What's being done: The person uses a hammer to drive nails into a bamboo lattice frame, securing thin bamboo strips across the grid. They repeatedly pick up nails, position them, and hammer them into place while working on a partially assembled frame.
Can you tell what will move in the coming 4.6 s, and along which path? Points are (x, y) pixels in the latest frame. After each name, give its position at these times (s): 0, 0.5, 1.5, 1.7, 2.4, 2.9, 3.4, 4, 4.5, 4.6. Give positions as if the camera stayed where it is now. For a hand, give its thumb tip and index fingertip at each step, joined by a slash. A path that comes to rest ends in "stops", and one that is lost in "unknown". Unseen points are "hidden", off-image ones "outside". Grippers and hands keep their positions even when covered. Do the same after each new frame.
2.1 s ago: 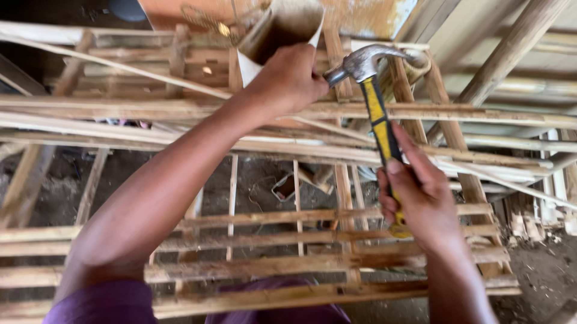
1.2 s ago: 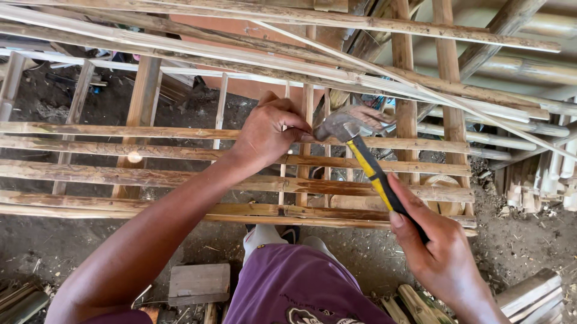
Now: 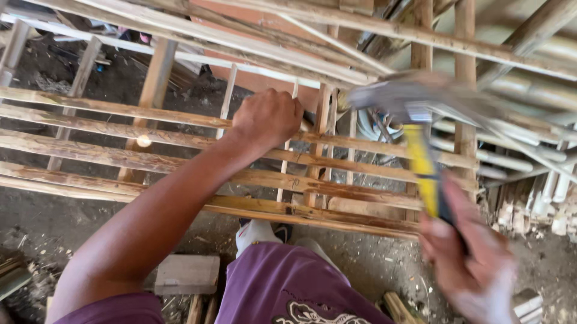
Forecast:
claw hammer with yellow and black handle: (426, 176) (411, 165) (412, 27) (419, 40) (396, 57) (379, 48) (241, 130) (224, 127) (239, 136) (243, 139)
left hand: (300, 99)/(279, 120) (296, 112)/(284, 122) outside outside outside outside (160, 90)/(169, 93) (174, 118)/(173, 115) (150, 69)/(136, 109) (146, 69)/(138, 107)
right hand: (433, 223)/(444, 181) (394, 198)/(389, 166) (409, 76)/(423, 44) (413, 75)/(428, 48) (393, 92)/(405, 65) (373, 86)/(389, 52) (272, 171)/(255, 129) (235, 166)/(234, 114) (264, 178)/(259, 136) (268, 177)/(263, 137)

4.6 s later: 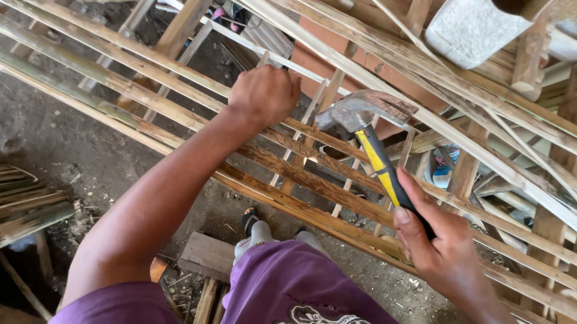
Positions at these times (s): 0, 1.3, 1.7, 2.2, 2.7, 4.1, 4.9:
claw hammer with yellow and black handle: (382, 171) (371, 151) (403, 142) (497, 119) outside (288, 161) (289, 150)
left hand: (299, 74)/(275, 105) (295, 82)/(278, 106) (290, 81)/(277, 103) (360, 65)/(346, 69) (503, 38)/(495, 38) (216, 107)/(223, 108) (209, 106)/(217, 105)
right hand: (401, 217)/(405, 175) (393, 197)/(387, 161) (415, 189)/(415, 145) (501, 179)/(519, 137) (574, 160)/outside (302, 200)/(298, 159) (301, 200)/(308, 158)

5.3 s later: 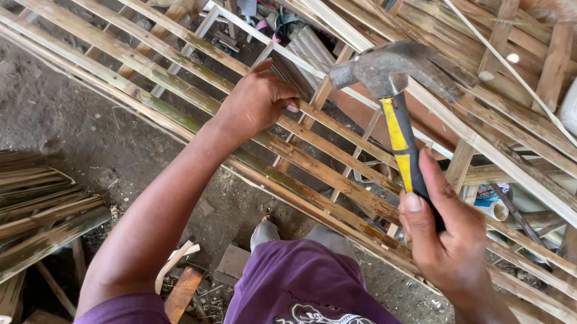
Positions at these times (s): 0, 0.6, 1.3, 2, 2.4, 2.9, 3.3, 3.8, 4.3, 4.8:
claw hammer with yellow and black handle: (402, 151) (381, 127) (396, 139) outside outside outside outside (366, 152) (364, 154) (338, 150)
small metal nail: hidden hidden hidden hidden hidden hidden (514, 73) (238, 78) (283, 109) (279, 109)
left hand: (295, 102)/(296, 103) (296, 103)/(305, 104) (299, 105)/(307, 104) outside outside/(573, 108) outside (519, 91)/(511, 87) (232, 73)/(238, 66) (277, 104)/(286, 105) (275, 113)/(283, 115)
right hand: (410, 203)/(419, 162) (394, 172)/(397, 129) (412, 185)/(415, 145) outside outside outside outside (387, 198)/(381, 152) (377, 201)/(378, 158) (360, 185)/(361, 144)

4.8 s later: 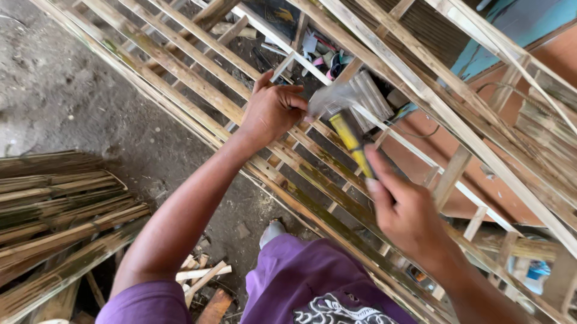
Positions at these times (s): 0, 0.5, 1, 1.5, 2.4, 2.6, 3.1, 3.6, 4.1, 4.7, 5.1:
claw hammer with yellow and black handle: (355, 148) (415, 143) (508, 149) (365, 148) outside outside outside (469, 152) (275, 116) (274, 88) (271, 100)
left hand: (305, 119)/(312, 120) (299, 106)/(303, 107) (297, 108)/(301, 105) (296, 102)/(300, 101) outside outside outside (396, 75)/(408, 71) (202, 61)/(207, 57) (224, 78)/(229, 76) (215, 78)/(218, 79)
right hand: (372, 181)/(376, 145) (419, 192)/(432, 150) (387, 179)/(396, 137) (380, 185)/(376, 148) outside outside outside (486, 202)/(488, 154) (292, 152)/(289, 114) (287, 132)/(288, 91) (289, 137)/(288, 101)

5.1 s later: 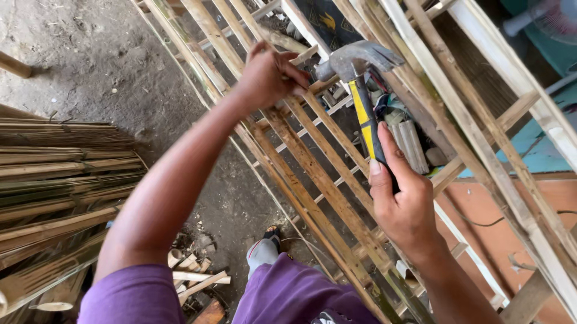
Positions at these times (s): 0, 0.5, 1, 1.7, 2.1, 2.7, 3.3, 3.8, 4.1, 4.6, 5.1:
claw hammer with yellow and black handle: (367, 124) (380, 134) (429, 142) (407, 120) (518, 205) outside outside outside outside outside outside
left hand: (301, 86)/(305, 88) (296, 83)/(300, 80) (297, 80)/(299, 83) (296, 80)/(298, 83) (403, 107)/(405, 92) outside outside outside outside (575, 195)/outside outside
right hand: (375, 167)/(384, 130) (391, 186)/(399, 149) (399, 159)/(413, 113) (401, 152)/(422, 111) (498, 254)/(517, 213) outside outside outside outside outside outside

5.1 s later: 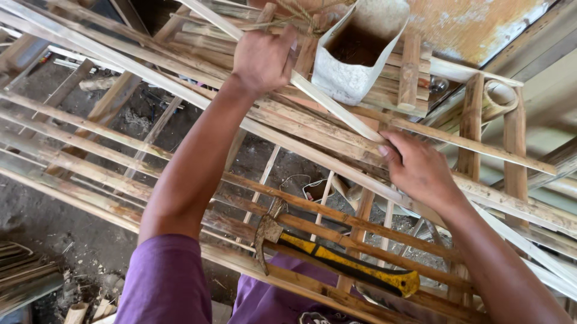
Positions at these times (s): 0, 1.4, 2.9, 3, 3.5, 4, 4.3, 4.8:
claw hammer with yellow and black handle: (318, 251) (318, 251) (318, 251) (318, 251) (240, 197) (277, 202) (295, 234) (295, 234)
thin pale bamboo strip: (311, 90) (279, 89) stops
long brown bamboo slat: (302, 126) (308, 106) (252, 133) (240, 134) (250, 137) (274, 120) (277, 153) (280, 147)
left hand: (282, 51)/(282, 41) (257, 69)/(258, 71) (186, 94)/(189, 95) (183, 87)/(186, 84) (273, 105)/(277, 98) (261, 92)/(261, 90) (264, 134)/(263, 131) (269, 117)/(272, 114)
right hand: (380, 148)/(380, 138) (385, 133)/(386, 124) (317, 167)/(316, 149) (313, 171)/(312, 154) (247, 218)/(257, 195) (280, 214)/(294, 203) (338, 175)/(350, 167) (371, 118)/(378, 117)

